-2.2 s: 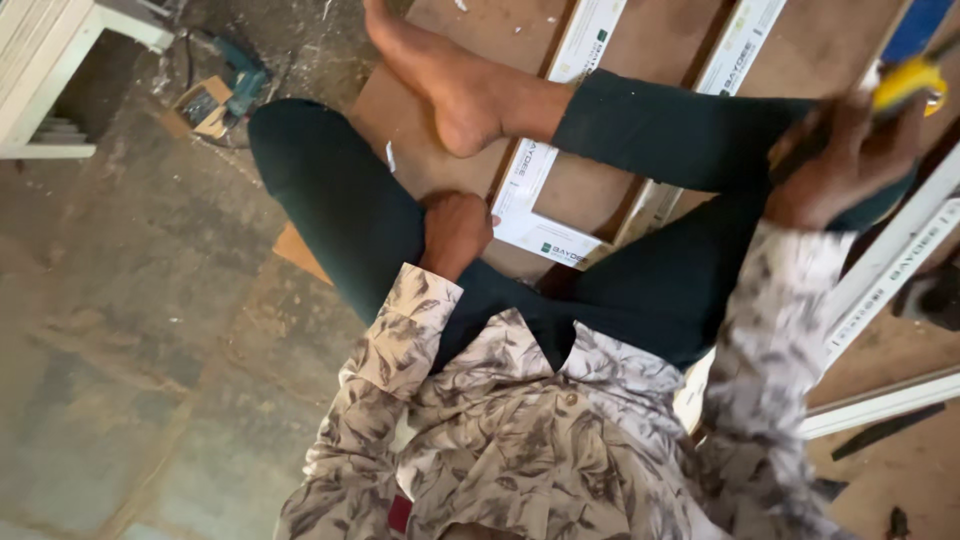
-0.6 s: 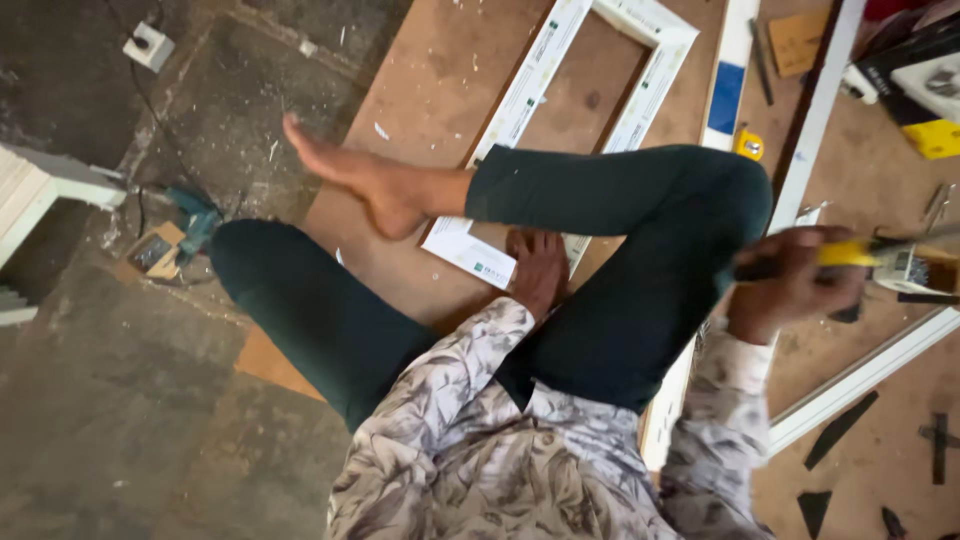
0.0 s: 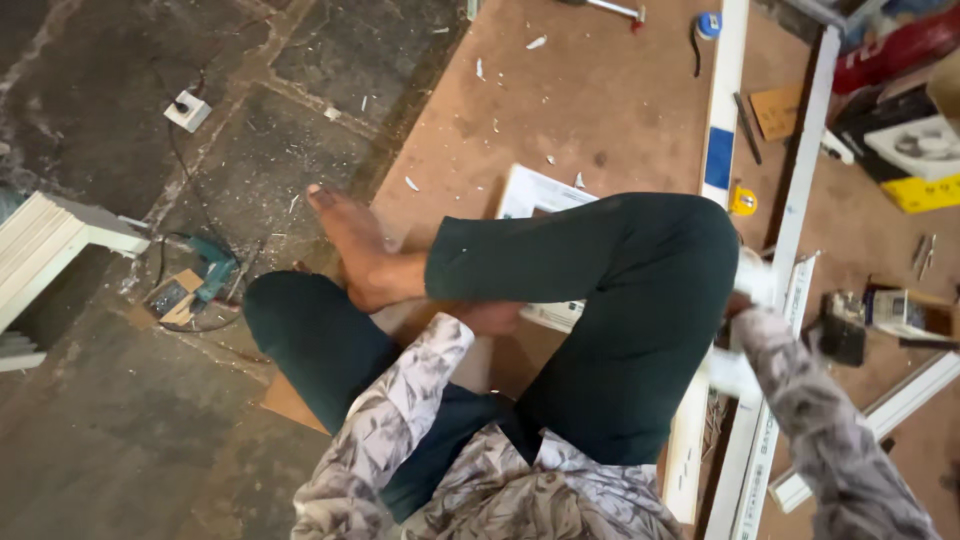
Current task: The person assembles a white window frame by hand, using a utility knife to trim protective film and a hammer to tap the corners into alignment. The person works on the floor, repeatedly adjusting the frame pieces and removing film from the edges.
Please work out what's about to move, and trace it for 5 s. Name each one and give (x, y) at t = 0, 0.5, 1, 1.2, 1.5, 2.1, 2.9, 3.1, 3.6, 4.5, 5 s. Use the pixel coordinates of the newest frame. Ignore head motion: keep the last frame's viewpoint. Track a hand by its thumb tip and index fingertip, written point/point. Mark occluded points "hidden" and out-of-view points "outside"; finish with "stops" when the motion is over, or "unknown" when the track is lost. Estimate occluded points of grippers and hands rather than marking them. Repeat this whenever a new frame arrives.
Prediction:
white rectangular window frame: (618, 282) (586, 256) (575, 228) (563, 219) (567, 212) (540, 199) (557, 187) (552, 198) (543, 206) (536, 212) (539, 213)
chisel with yellow and black handle: hidden hidden (599, 308) (585, 314) hidden hidden (590, 130) (595, 120) (616, 115) (590, 125) (599, 131)
left hand: (515, 315)/(528, 260) (520, 281)/(517, 243) (552, 280)/(547, 254) (542, 277)/(539, 255) (561, 271)/(560, 250) (513, 232)/(511, 217) (558, 216)/(550, 218) (584, 103)/(559, 76) (574, 96)/(557, 82) (575, 109)/(551, 72) (576, 106)/(554, 76)
right hand: (681, 233)/(685, 217) (620, 226)/(622, 213) (590, 223)/(591, 215) (591, 230)/(591, 224) (584, 223)/(583, 219) (661, 237)/(650, 237) (578, 126)/(581, 126) (582, 111)/(584, 113) (600, 111)/(598, 122) (580, 112)/(574, 124) (600, 117)/(588, 147)

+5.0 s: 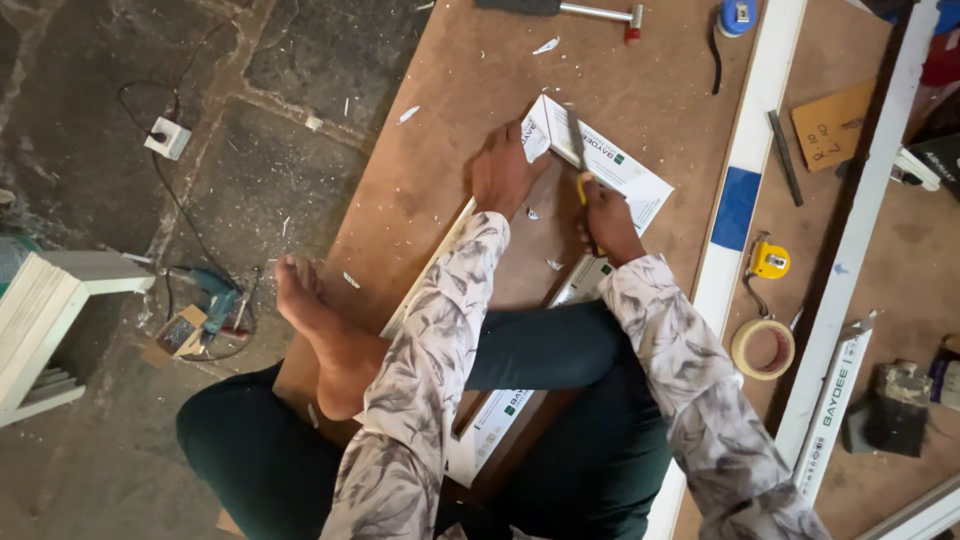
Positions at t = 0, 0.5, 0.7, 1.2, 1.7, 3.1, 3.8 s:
chisel with yellow and black handle: (583, 180) (586, 181) (575, 176) (615, 148) (581, 203) (570, 181) (586, 212)
right hand: (583, 165)/(573, 197) (583, 172)/(576, 205) (570, 165)/(564, 204) (607, 140)/(592, 180) (580, 207)/(587, 206) (569, 179)/(572, 177) (585, 214)/(584, 210)

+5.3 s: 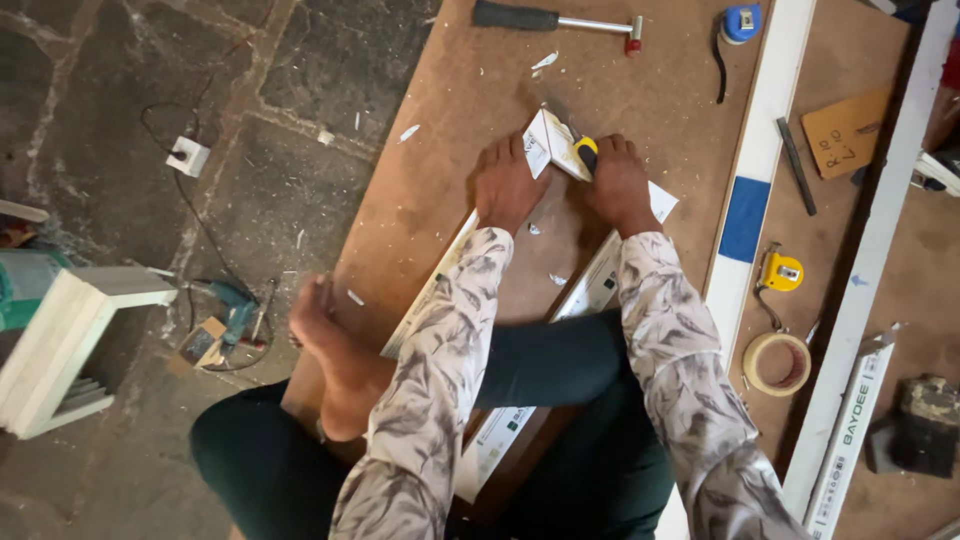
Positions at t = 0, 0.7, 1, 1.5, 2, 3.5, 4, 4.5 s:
white rectangular window frame: (514, 297) (498, 303) (492, 245) (598, 237) (500, 343) (463, 266) (495, 304) (467, 266)
chisel with yellow and black handle: (585, 148) (837, 395) (729, 417) hidden hidden hidden hidden hidden
left hand: (551, 165)/(521, 120) (510, 201)/(470, 178) (412, 168)/(351, 163) (426, 269)/(327, 245) (489, 400)/(485, 396) (478, 469)/(498, 462) (471, 464)/(495, 456) (488, 480)/(504, 463)
right hand: (574, 175)/(587, 138) (808, 369)/(814, 372) (713, 411)/(708, 412) (680, 383)/(683, 364) (754, 510)/(748, 452) (510, 461)/(524, 443) (513, 491)/(516, 436) (512, 486)/(514, 435)

